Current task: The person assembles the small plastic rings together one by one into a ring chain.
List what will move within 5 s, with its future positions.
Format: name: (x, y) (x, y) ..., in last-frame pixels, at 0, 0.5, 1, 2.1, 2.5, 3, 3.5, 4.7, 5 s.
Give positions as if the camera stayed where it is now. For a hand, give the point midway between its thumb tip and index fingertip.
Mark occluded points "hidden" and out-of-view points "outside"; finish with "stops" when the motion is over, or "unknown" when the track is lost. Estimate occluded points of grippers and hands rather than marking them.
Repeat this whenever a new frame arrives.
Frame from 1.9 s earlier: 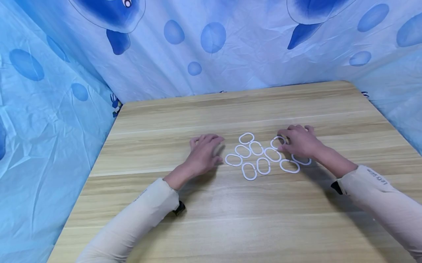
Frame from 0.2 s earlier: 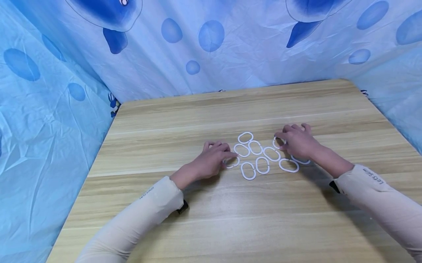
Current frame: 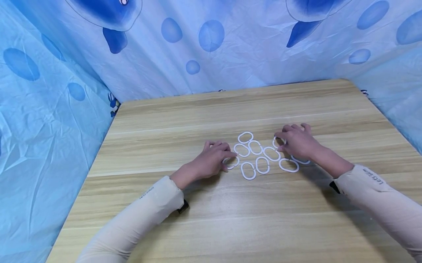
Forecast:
white plastic ring: (231, 162) (228, 163) (227, 162) (228, 150) (230, 150) (232, 148) (233, 147) (234, 146) (240, 150)
white plastic ring: (280, 142) (280, 143) (280, 143) (272, 135) (268, 135) (260, 140) (252, 146) (246, 148) (247, 147)
left hand: (229, 164) (227, 164) (227, 165) (230, 151) (231, 150) (233, 149) (234, 147) (236, 147) (243, 150)
right hand: (275, 144) (275, 144) (275, 144) (268, 136) (263, 136) (254, 141) (247, 146) (242, 149) (241, 147)

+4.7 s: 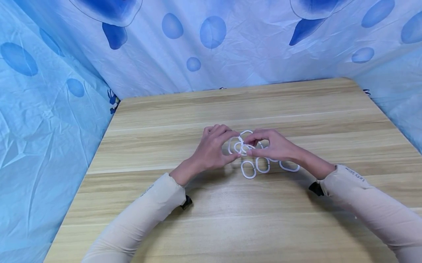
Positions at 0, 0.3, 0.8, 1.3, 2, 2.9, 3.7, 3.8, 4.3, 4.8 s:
white plastic ring: (235, 145) (241, 149) (244, 143) (242, 141) (235, 142) (230, 147) stops
white plastic ring: (248, 148) (248, 146) (249, 141) (246, 141) (238, 136) (230, 134) stops
left hand: (237, 146) (244, 149) (237, 146) (235, 145) (229, 139) (223, 132) stops
right hand: (243, 149) (243, 146) (244, 143) (243, 141) (244, 143) (263, 139) (287, 139) (289, 141) (296, 157) (297, 159)

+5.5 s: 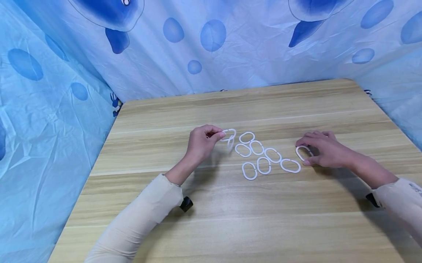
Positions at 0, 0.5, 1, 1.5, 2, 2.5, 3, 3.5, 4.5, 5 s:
white plastic ring: (231, 143) (232, 143) (231, 144) (233, 145) (234, 146) (236, 147) (236, 148) (237, 148) stops
white plastic ring: (228, 134) (229, 134) (229, 135) (230, 136) (232, 137) (233, 137) (233, 138) (234, 138) (238, 140) (237, 145)
white plastic ring: (304, 153) (306, 153) (305, 153) (290, 145) (281, 138) (267, 133) (255, 131) (245, 128) (237, 132) (234, 134)
left hand: (221, 134) (222, 134) (221, 134) (223, 135) (225, 136) (226, 137) (227, 137) (228, 138) (233, 139) (227, 134)
right hand: (299, 156) (299, 155) (298, 153) (285, 145) (276, 138) (263, 133) (251, 131) (241, 127) (233, 131) (230, 135)

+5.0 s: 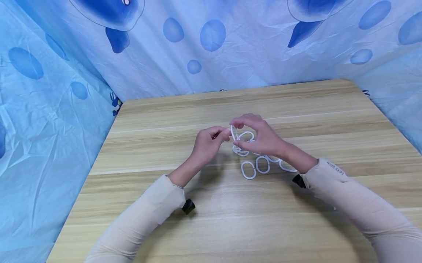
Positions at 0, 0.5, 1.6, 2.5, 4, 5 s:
white plastic ring: (233, 134) (233, 135) (228, 133) stops
left hand: (227, 133) (231, 133) (220, 132) stops
right hand: (229, 134) (230, 135) (268, 139) (284, 153) (285, 168) (285, 163)

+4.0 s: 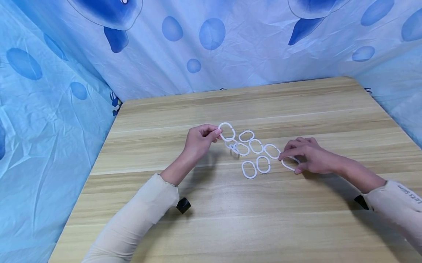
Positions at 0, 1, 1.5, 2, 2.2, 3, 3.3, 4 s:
white plastic ring: (291, 164) (294, 159) (297, 160) (290, 149) (285, 144) (272, 132) (266, 128) (253, 124)
right hand: (286, 168) (286, 163) (287, 162) (284, 150) (281, 146) (267, 132) (261, 128) (250, 122)

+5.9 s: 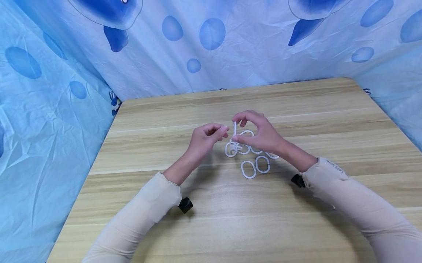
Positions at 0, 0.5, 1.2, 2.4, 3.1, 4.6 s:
white plastic ring: (235, 131) (232, 137) (227, 134) stops
left hand: (224, 129) (229, 134) (219, 134) stops
right hand: (230, 130) (226, 137) (249, 131) (269, 150) (269, 154) (271, 154)

